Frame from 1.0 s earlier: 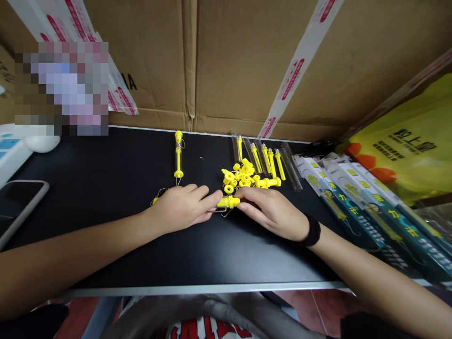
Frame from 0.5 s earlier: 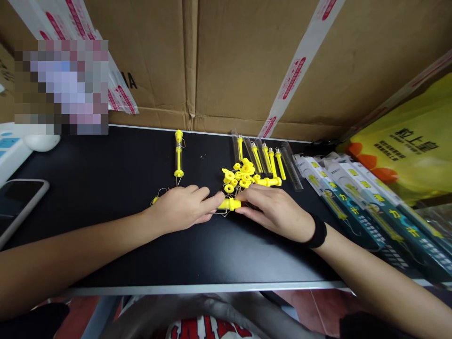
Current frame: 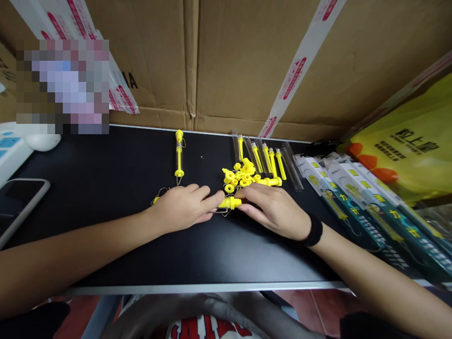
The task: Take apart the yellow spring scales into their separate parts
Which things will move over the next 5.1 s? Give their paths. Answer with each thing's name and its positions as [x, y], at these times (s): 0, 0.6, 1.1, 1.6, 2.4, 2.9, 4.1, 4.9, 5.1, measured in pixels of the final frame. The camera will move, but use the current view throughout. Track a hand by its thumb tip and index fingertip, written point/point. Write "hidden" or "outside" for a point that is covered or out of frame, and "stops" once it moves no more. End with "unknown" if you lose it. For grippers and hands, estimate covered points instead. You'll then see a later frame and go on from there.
right hand: [238, 208]/[237, 202] [241, 212]/[240, 207] [237, 209]/[240, 213] [237, 212]/[236, 203] [237, 213]/[236, 203] [236, 210]/[239, 207] stops

